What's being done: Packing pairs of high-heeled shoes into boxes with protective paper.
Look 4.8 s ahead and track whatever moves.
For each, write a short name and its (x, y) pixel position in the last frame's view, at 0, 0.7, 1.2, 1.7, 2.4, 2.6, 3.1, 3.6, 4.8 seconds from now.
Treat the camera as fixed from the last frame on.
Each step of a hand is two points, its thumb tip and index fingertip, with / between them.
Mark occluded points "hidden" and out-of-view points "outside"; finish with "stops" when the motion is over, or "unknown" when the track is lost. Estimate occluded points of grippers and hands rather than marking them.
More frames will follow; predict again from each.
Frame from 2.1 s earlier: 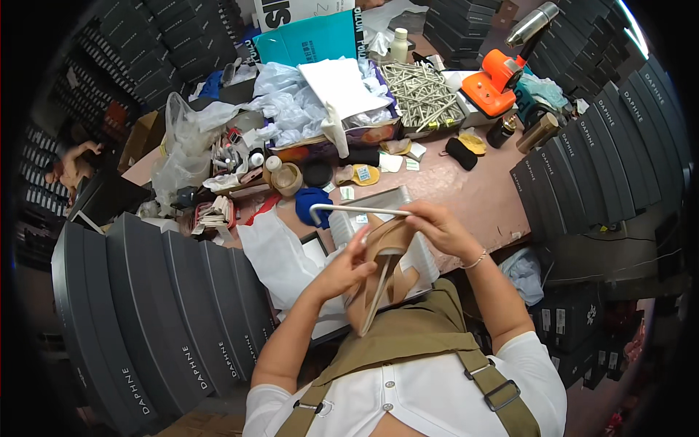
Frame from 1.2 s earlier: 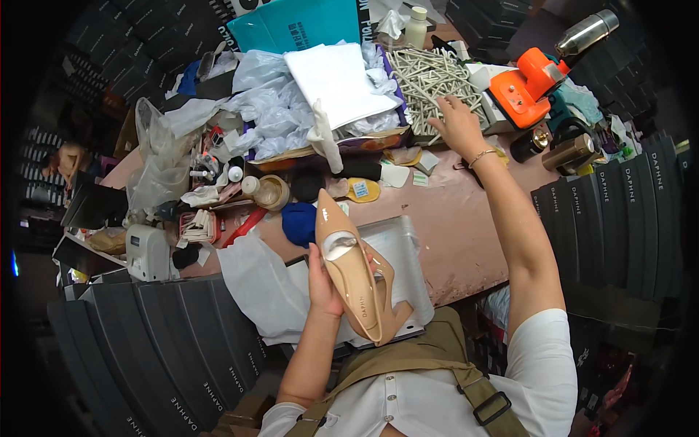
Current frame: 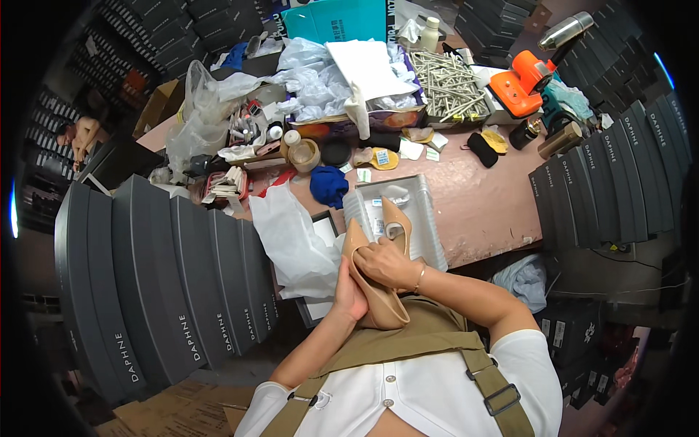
nude high-heeled shoe: (371, 282) (367, 284) (363, 289) (373, 292) (374, 277) (358, 275) (364, 279) (368, 278) (368, 270)
white toe insert: (367, 241) (406, 199) (406, 199) (406, 199) (405, 194) (390, 218) (359, 274) (355, 264) hidden
crumpled tissue wad: (395, 194) (395, 194) (395, 194) (395, 194) (395, 194) (395, 194) (395, 194) (395, 194) (359, 260)
left hand: (342, 254)/(366, 249) (335, 259)/(358, 253) (318, 230)/(340, 237) (329, 226)/(349, 234) (346, 261)/(370, 257) (329, 257)/(362, 253) (344, 257)/(367, 254) (346, 257)/(366, 254) (344, 250)/(366, 245)
right hand: (366, 266)/(367, 260) (335, 266)/(339, 261) (325, 274)/(339, 270) (339, 282)/(343, 266) (398, 206)/(398, 199) (392, 212)/(393, 208) (373, 289)/(369, 276) (364, 270)/(363, 266) (374, 266)/(365, 251)

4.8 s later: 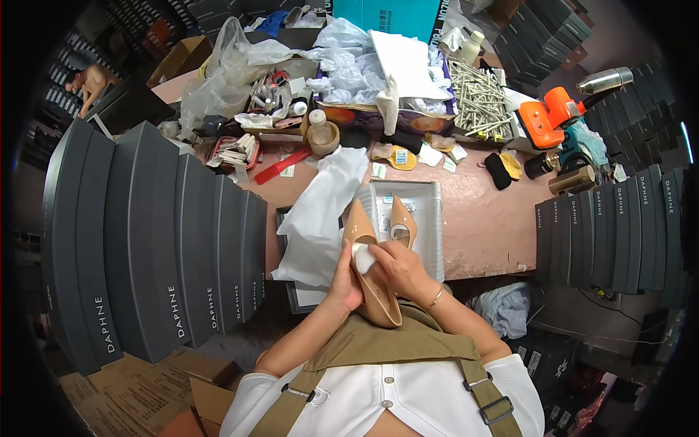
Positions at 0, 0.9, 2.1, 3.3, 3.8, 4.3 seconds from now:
nude high-heeled shoe: (370, 268) (329, 257) (308, 254) (322, 230) stops
nude high-heeled shoe: (402, 226) (402, 226) (402, 226) (375, 280) (364, 269) (367, 277)
white protective paper bag: (319, 213) (319, 213) (329, 202) (294, 246) stops
crumpled tissue wad: (363, 256) (320, 233) (302, 231) (318, 232) stops
crumpled tissue wad: (400, 232) (400, 232) (400, 232) hidden (356, 248) hidden
left hand: (349, 242)/(371, 241) (307, 237)/(335, 237) (293, 237)/(317, 236) (348, 247)/(372, 247) (330, 244)/(357, 244) (331, 248)/(357, 248)
right hand: (377, 265)/(371, 248) (412, 203)/(411, 196) (328, 244)/(325, 239) (370, 260)/(372, 255) (369, 254)/(373, 244) (359, 267)/(355, 256)

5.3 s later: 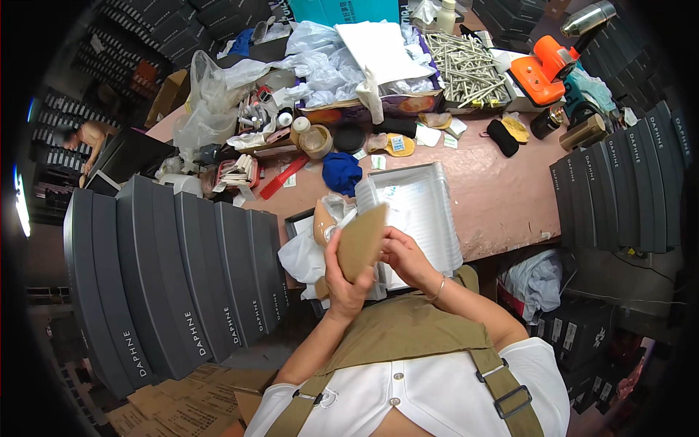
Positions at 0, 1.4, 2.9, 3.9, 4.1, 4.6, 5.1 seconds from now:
nude high-heeled shoe: (362, 246) (375, 277) (388, 290) (381, 287) (377, 276) (381, 265) (389, 267)
white toe insert: hidden (362, 259) (425, 247) (425, 247) (425, 247) (421, 243) (390, 257)
left hand: (368, 263)/(346, 233) (341, 250)/(366, 245) (348, 236)/(361, 234) (348, 226)/(363, 221) (348, 236)/(368, 234) (357, 249)/(378, 246) (364, 250)/(381, 244)
right hand: (383, 241)/(371, 232) (375, 264)/(376, 261) (353, 272)/(354, 267) (362, 271)/(355, 254) (380, 299)/(365, 284) (427, 237)/(425, 232) (403, 271)/(403, 265)

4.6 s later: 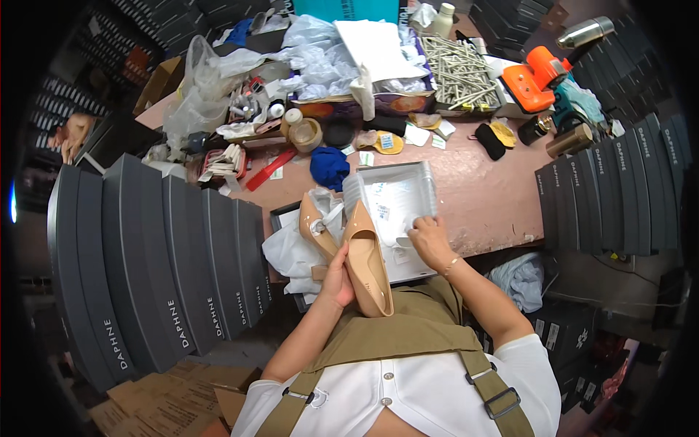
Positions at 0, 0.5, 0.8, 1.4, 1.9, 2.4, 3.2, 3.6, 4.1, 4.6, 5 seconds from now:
nude high-heeled shoe: (317, 231) (317, 231) (317, 231) (317, 231) (317, 231) (317, 231) (317, 231) (321, 239) (297, 244) (244, 278) (273, 271)
nude high-heeled shoe: (367, 260) (375, 262) (374, 260) (372, 262) (361, 262) (364, 262) (382, 254) (387, 231) (400, 235) (406, 245) (395, 249)
white toe insert: (407, 239) (377, 251) (374, 249) (362, 239) (352, 249) (357, 248) hidden hidden hidden hidden hidden
crumpled tissue wad: (317, 226) (317, 226) (317, 226) (317, 226) (317, 226) (317, 226) (317, 226) (317, 227) (301, 222) (282, 232) (289, 239)
crumpled tissue wad: (414, 224) (414, 224) (414, 224) (414, 224) (386, 228) (357, 238) (370, 235) (388, 216) (395, 220) (400, 216) (382, 220)
left hand: (343, 243)/(364, 241) (351, 243)/(368, 239) (350, 244)/(367, 240) (352, 246)/(366, 241) (339, 248)/(355, 244) (353, 252)/(361, 249) (373, 250)/(380, 245) (324, 250)/(305, 236) (305, 249)/(306, 244) (295, 273)/(290, 282) (293, 279)/(289, 288)
right hand: (413, 234)/(411, 229) (389, 266)/(389, 260) (385, 267)/(388, 265) (365, 253)/(367, 252) (389, 240)/(394, 232) (392, 229)/(382, 205) (380, 229)/(382, 199) (400, 219)/(398, 196) (409, 245)/(406, 232) (414, 280)/(416, 279) (412, 288)/(416, 288)

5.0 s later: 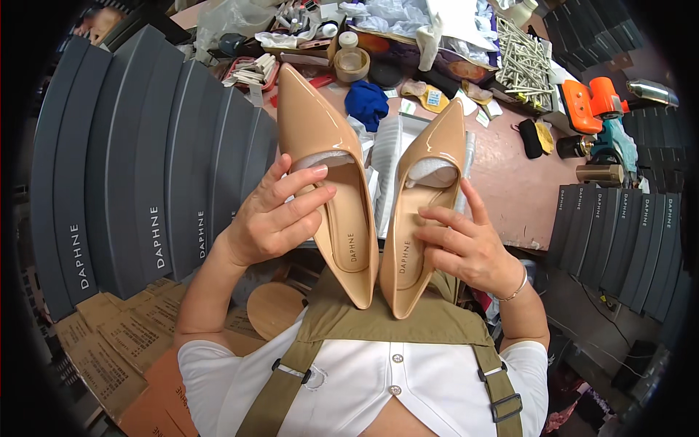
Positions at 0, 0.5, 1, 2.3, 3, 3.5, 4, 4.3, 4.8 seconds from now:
nude high-heeled shoe: (331, 186) (369, 189) (365, 200) (383, 187) (461, 195) (442, 218) (428, 203) (440, 162) (499, 200)
nude high-heeled shoe: (424, 208) (422, 189) (412, 201) (491, 188) stops
white protective paper bag: (328, 157) (328, 157) (328, 157) (328, 157) (334, 153) (422, 115) (408, 128) (444, 133) (496, 187)
left hand: (310, 209)/(303, 219) (350, 190)/(363, 165) (348, 199)/(360, 179) (373, 191)/(379, 176) (339, 135)/(337, 129) (385, 160)/(387, 156) (374, 171)/(379, 154) (406, 208)/(426, 197) (442, 261)/(460, 251)
right hand: (437, 255)/(443, 257) (445, 180)/(424, 154) (431, 183)/(412, 166) (501, 157)/(514, 145) (471, 249)/(456, 221) (477, 236)/(445, 214) (454, 226)/(426, 203) (433, 188)/(426, 178) (498, 218)/(499, 202)

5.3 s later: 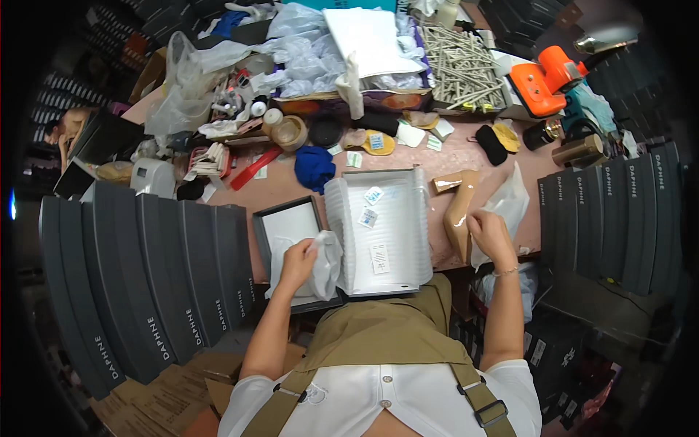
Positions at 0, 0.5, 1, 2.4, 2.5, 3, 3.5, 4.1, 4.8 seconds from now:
nude high-heeled shoe: (459, 211) (432, 242) (352, 222) (405, 272) (409, 276) (377, 267) (337, 258) (347, 261) (364, 240)
white protective paper bag: (502, 208) (498, 225) stops
white protective paper bag: (311, 265) (323, 271) (301, 272) (334, 277) (323, 282) (322, 301) (296, 310) (328, 283) (354, 242)
left hand: (316, 251)/(316, 241) (353, 251)/(375, 252) (334, 247)/(353, 238) (347, 263)/(365, 257) (354, 277)/(374, 272) (351, 285)/(365, 274) (283, 253)/(292, 233) (307, 271)/(330, 270) (346, 281)/(350, 283)
right hand: (473, 217)/(477, 216) (440, 247)/(441, 237) (370, 295)/(373, 248) (444, 283)/(410, 274) (443, 284)/(411, 271) (388, 304)/(396, 281) (363, 253)/(372, 242) (321, 342)/(314, 336) (373, 261)/(377, 237)

